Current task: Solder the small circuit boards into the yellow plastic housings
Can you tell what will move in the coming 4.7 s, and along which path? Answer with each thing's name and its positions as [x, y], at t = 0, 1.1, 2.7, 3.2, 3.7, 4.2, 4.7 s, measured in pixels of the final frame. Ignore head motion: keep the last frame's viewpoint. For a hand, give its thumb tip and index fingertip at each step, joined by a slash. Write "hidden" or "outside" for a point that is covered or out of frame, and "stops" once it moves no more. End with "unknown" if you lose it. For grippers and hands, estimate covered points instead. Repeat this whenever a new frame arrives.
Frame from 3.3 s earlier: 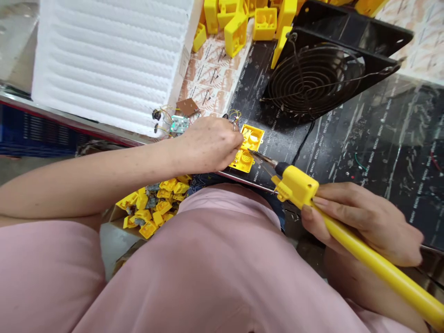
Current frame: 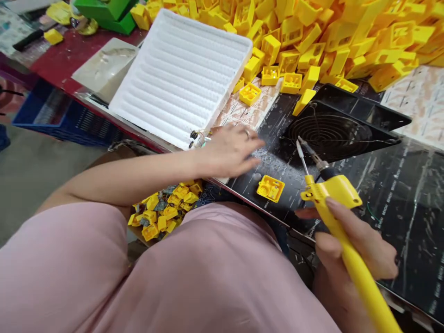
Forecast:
yellow soldering gun: [337, 211] [285, 174] hidden [309, 241] [300, 238] [316, 243] [301, 239]
yellow plastic housing: [271, 189] [261, 183] stops
left hand: [255, 158]/[253, 146] [247, 133]/[243, 128] [249, 175]/[246, 179] [249, 175]/[242, 178] stops
right hand: [303, 220]/[314, 201] [254, 188]/[263, 176] unknown

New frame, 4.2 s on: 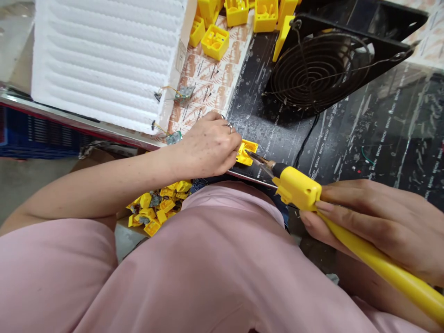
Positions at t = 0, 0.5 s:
yellow soldering gun: [314, 202] [297, 201]
right hand: [305, 217]/[304, 213] [293, 210]/[300, 213]

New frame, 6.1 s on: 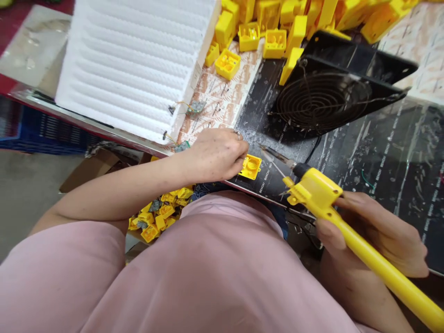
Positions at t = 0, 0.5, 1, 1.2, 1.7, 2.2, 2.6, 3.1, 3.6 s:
yellow soldering gun: [327, 205] [332, 201] [305, 173] [293, 160] [253, 99] [304, 108] [318, 122] [377, 204] [314, 212]
yellow plastic housing: [228, 64] [241, 73] [239, 123] [239, 123] [243, 126] [249, 138] stops
small wired circuit board: [196, 107] [196, 107] [196, 107] [198, 103] [186, 82] [258, 130] [222, 111] [188, 92] [188, 92]
left hand: [238, 157]/[234, 158] [227, 87]/[229, 88] [199, 109]/[205, 96] [195, 95]/[193, 101] [168, 58]/[185, 78] [242, 128]/[249, 130] [197, 92]/[200, 81] [236, 157]/[235, 153] [238, 153]/[236, 156]
right hand: [307, 214]/[326, 199] [308, 200]/[351, 190] unknown

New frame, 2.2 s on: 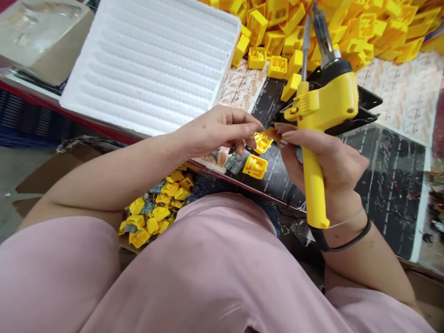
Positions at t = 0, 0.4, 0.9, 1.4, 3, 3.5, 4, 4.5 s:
yellow soldering gun: [321, 118] [327, 130] [367, 191] [318, 203] [328, 192] [303, 130] [323, 153] [351, 136]
small wired circuit board: [273, 134] [242, 116] [209, 96] [209, 96] [209, 96] [242, 152] [284, 163] [230, 160]
left hand: [259, 132]/[261, 134] [220, 97]/[221, 89] [246, 157]/[244, 154] [247, 154]/[243, 158] [205, 91]/[197, 85] [240, 140]/[236, 147] [293, 156]/[295, 154] [263, 148]/[255, 152]
right hand: [277, 148]/[271, 137] [281, 152]/[290, 142] [395, 215]/[395, 174] [303, 206]/[328, 195] [308, 207]/[344, 179] [253, 171]/[268, 149] [271, 170]/[291, 165] [292, 163]/[307, 147]

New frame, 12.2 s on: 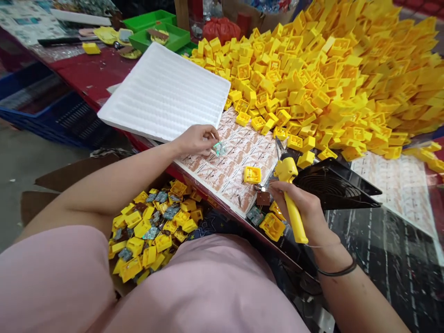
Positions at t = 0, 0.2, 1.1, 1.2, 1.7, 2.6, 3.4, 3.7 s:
yellow soldering gun: [288, 181] [287, 181] [311, 193] [304, 192] [269, 162] [341, 215] [306, 220] [307, 219]
yellow plastic housing: [253, 175] [253, 175] [253, 175] [253, 175] [254, 176] [268, 183] stops
small wired circuit board: [219, 149] [215, 127] [280, 195] [277, 196] hidden hidden hidden hidden
left hand: [217, 141]/[216, 140] [213, 127]/[213, 123] [293, 187]/[290, 188] [292, 184]/[287, 186] [241, 177]/[242, 178] [257, 179]/[256, 180] stops
right hand: [271, 192]/[267, 187] [267, 192]/[267, 184] [277, 201]/[283, 200] [272, 202]/[279, 201] [253, 186]/[254, 172] [342, 226]/[359, 196] [292, 222]/[306, 223] [295, 224]/[306, 224]

